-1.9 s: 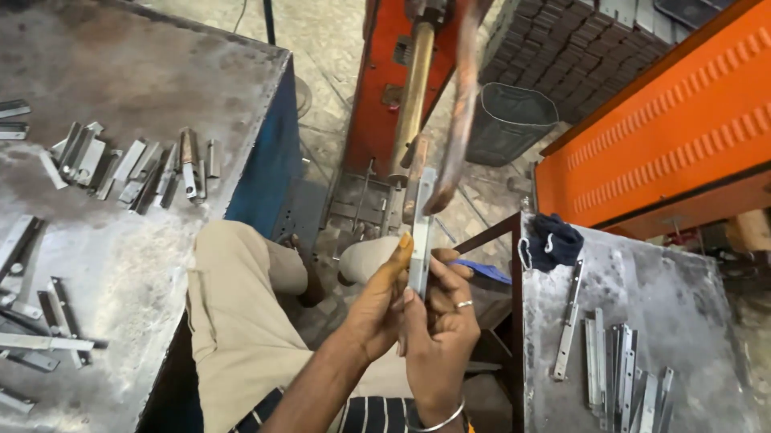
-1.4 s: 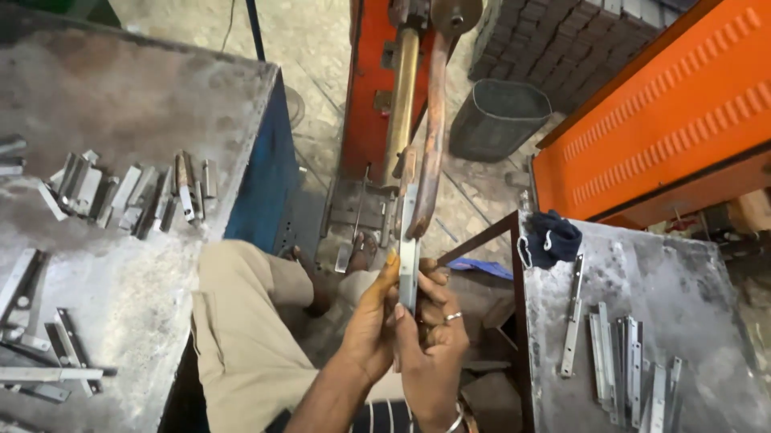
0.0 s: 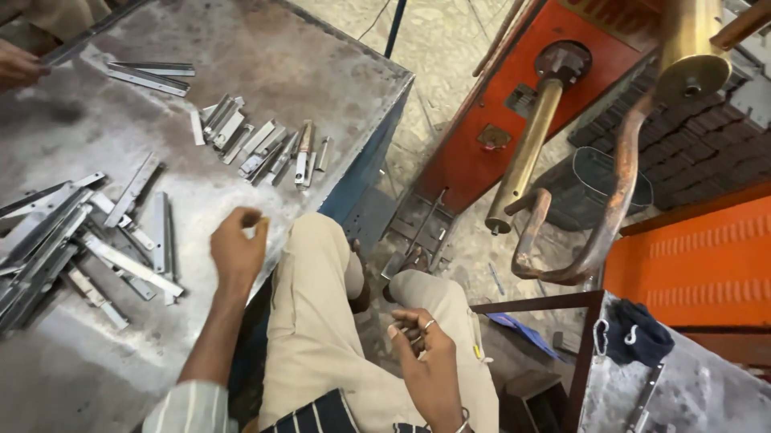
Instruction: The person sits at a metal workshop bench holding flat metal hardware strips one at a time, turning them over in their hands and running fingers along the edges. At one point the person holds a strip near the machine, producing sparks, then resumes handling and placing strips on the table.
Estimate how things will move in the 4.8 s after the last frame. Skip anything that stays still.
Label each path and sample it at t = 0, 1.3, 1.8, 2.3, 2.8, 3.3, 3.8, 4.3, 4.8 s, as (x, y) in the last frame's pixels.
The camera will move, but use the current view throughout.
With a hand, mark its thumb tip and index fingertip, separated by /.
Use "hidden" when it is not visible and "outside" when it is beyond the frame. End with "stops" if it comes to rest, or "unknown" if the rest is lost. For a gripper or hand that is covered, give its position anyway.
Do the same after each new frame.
short metal angle piece: hidden (406, 291) (478, 341) (492, 350) (499, 355) (501, 356) (474, 331) (424, 295) (424, 296)
long metal strip with holes: hidden hidden hidden hidden hidden outside (586, 373) (448, 306) (430, 296)
left hand: (265, 220)/(257, 214) (390, 292)/(395, 286) (477, 350)/(487, 335) (496, 352)/(498, 345) (502, 358)/(505, 350) (504, 358)/(507, 350) (474, 324)/(480, 324) (417, 295)/(423, 293) (422, 282)/(437, 275)
right hand: (391, 332)/(393, 317) (412, 283)/(410, 287) (597, 379)/(607, 374) outside outside outside (580, 386)/(582, 375) (450, 353)/(458, 311) (475, 340)/(477, 302)

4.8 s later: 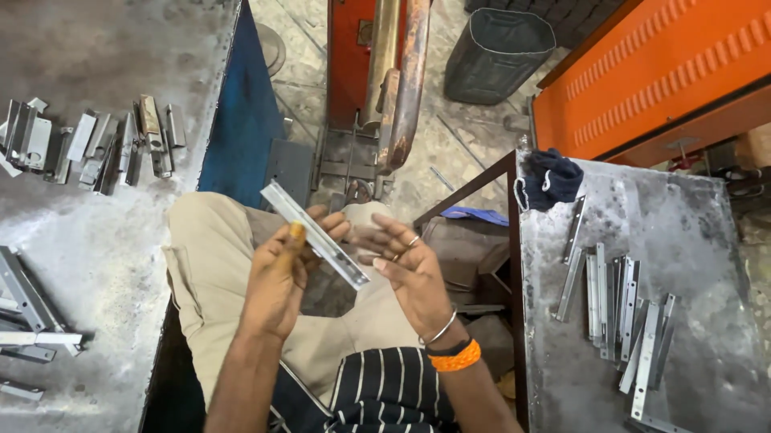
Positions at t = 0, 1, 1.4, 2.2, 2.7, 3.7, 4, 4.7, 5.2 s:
short metal angle piece: (311, 238) (331, 236) (335, 224) (338, 225) (357, 223) (368, 222) (370, 223) (387, 220) (402, 208)
long metal strip with holes: (317, 236) (338, 236) (340, 227) (343, 226) (359, 226) (370, 228) (371, 229) (389, 230) (405, 225)
left hand: (297, 225)/(322, 211) (319, 218)/(343, 205) (330, 218)/(354, 206) (329, 212)/(348, 202) (346, 218)/(373, 206) (357, 222)/(384, 210) (359, 222)/(388, 209) (378, 222)/(409, 217) (390, 186)/(422, 191)
right hand: (376, 261)/(370, 222) (490, 219)/(496, 214) (352, 270)/(354, 233) (378, 275)/(374, 233) (369, 260)/(374, 233) (375, 261)/(383, 242) (376, 261)/(382, 246) (390, 261)/(398, 249) (403, 232)/(412, 218)

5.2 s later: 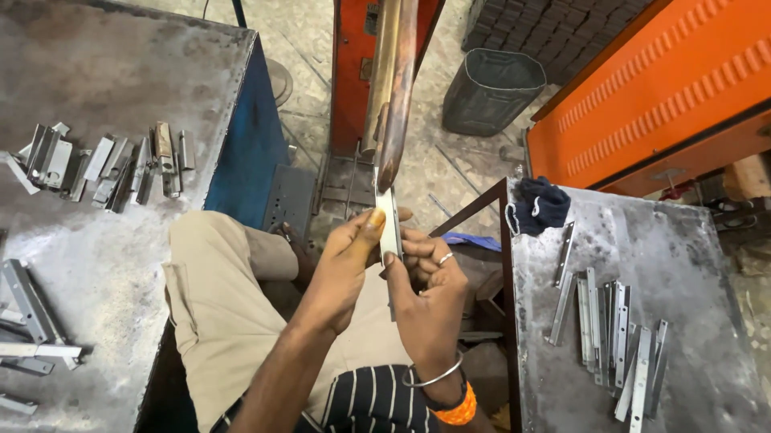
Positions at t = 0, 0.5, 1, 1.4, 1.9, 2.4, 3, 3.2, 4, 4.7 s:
short metal angle piece: (388, 235) (388, 226) (390, 199) (384, 194) (385, 189) (387, 182) (352, 242) (284, 269) hidden hidden
long metal strip with holes: (390, 250) (389, 239) (391, 206) (387, 201) (387, 192) (389, 187) (358, 242) (298, 270) (11, 319) (11, 319)
left hand: (375, 213)/(407, 218) (374, 205)/(408, 213) (370, 223)/(374, 197) (373, 230)/(374, 191) (374, 230)/(373, 186) (385, 241)/(372, 190) (316, 242)/(331, 224) (271, 257)/(301, 250) (74, 289)/(63, 288) (431, 289)/(435, 286)
right hand: (388, 257)/(397, 244) (394, 276)/(403, 244) (393, 237)/(400, 207) (401, 227)/(397, 201) (396, 226)/(401, 196) (398, 232)/(401, 203) (359, 284)/(363, 249) (301, 304)/(296, 273) (296, 305)/(294, 291) (550, 307)/(559, 307)

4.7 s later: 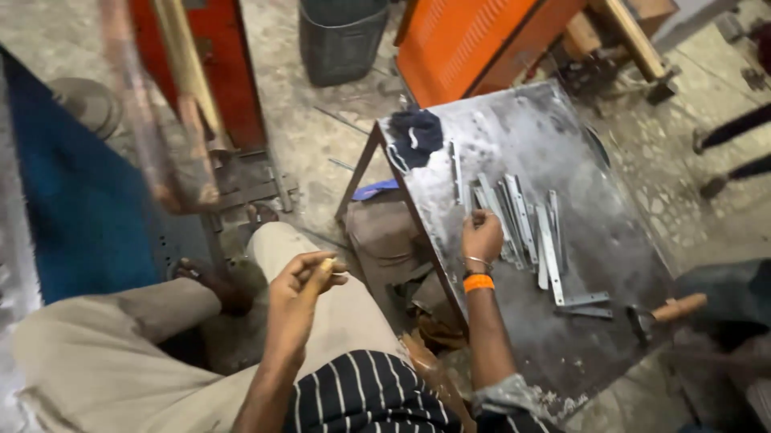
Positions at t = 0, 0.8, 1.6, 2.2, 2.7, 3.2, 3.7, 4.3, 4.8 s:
long metal strip with holes: (470, 212) (251, 305) (180, 282) (190, 281) (195, 278) (202, 278) (189, 277) (171, 281) (155, 281)
short metal angle piece: outside outside outside (23, 254) (29, 252) (58, 250) (199, 313) (187, 295) (173, 293)
left hand: (327, 264)/(333, 257) (235, 285)/(247, 271) (72, 285)/(83, 279) (85, 263)/(62, 249) (65, 263)/(52, 249) (38, 263)/(20, 261) (163, 326)/(151, 304) (195, 304)/(210, 283) (159, 299)/(197, 267)
right hand: (465, 218)/(472, 214) (277, 309)/(279, 298) (214, 295)/(211, 277) (220, 295)/(218, 277) (228, 292)/(227, 273) (234, 291)/(231, 273) (242, 275)/(240, 273) (219, 293)/(219, 283) (219, 298)/(214, 280)

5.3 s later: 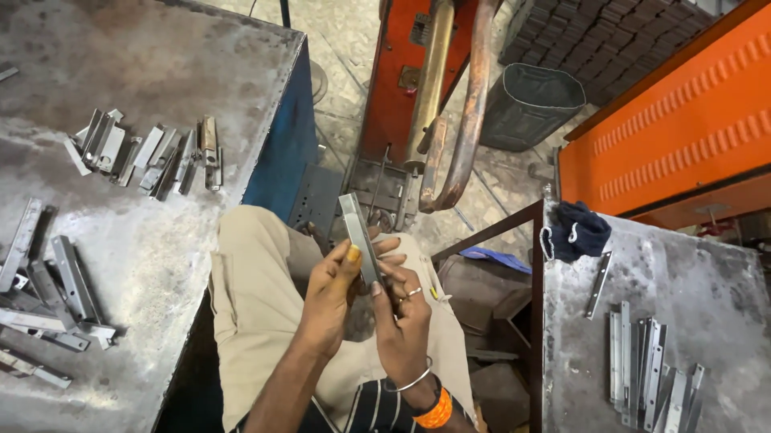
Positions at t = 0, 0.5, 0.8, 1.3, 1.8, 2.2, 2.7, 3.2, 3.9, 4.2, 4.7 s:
long metal strip with holes: (363, 244) (381, 244) (384, 245) (385, 245) (378, 242) (380, 244) (434, 245) (452, 244) (451, 213) (448, 193) (446, 203)
short metal angle piece: (360, 247) (379, 244) (382, 245) (384, 243) (377, 238) (382, 241) (442, 244) (464, 236) (465, 205) (460, 184) (457, 195)
left hand: (352, 248)/(377, 231) (368, 249)/(395, 231) (373, 252)/(398, 230) (371, 252)/(399, 230) (363, 242)/(392, 230) (369, 243)/(397, 233) (425, 250)/(455, 240) (441, 227)/(469, 228) (434, 233)/(428, 212) (451, 250)/(433, 205) (450, 265)/(434, 225)
right hand: (376, 288)/(378, 267) (392, 287)/(398, 274) (396, 288)/(403, 279) (395, 287)/(403, 279) (385, 290)/(394, 271) (386, 295)/(395, 274) (431, 288)/(442, 287) (447, 271)/(457, 269) (444, 253)/(462, 219) (439, 233)/(455, 204) (441, 259)/(456, 230)

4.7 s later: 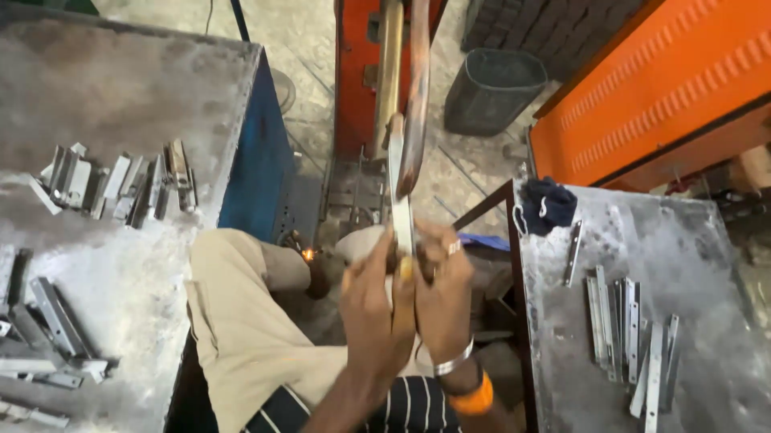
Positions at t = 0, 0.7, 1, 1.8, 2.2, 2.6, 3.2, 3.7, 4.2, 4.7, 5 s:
long metal strip with holes: (400, 207) (300, 249) (139, 285) hidden hidden hidden hidden hidden hidden hidden hidden
short metal angle piece: (399, 202) (294, 244) (138, 281) hidden hidden hidden hidden hidden hidden hidden hidden
long metal strip with holes: (573, 253) (573, 253) (573, 253) (573, 253) (573, 253) (573, 253) (571, 253) (514, 281) (503, 299) (444, 281) (374, 279)
left hand: (408, 269)/(390, 231) (290, 244)/(324, 234) (162, 286)/(158, 290) (394, 283)/(397, 271) (441, 304)/(445, 299) (430, 298)/(435, 295) (422, 299)/(427, 296) (415, 292)/(420, 288) (422, 295)/(429, 295) (433, 311)/(439, 301) (375, 304)/(378, 292)
right hand: (404, 262)/(415, 232) (325, 294)/(324, 272) (309, 311)/(308, 298) (412, 282)/(412, 277) (564, 302)/(576, 298) (539, 310)/(576, 305) (547, 267)/(557, 273) (497, 291)/(495, 295) (506, 271)/(509, 267) (490, 260)/(458, 249) (403, 277)/(377, 272)

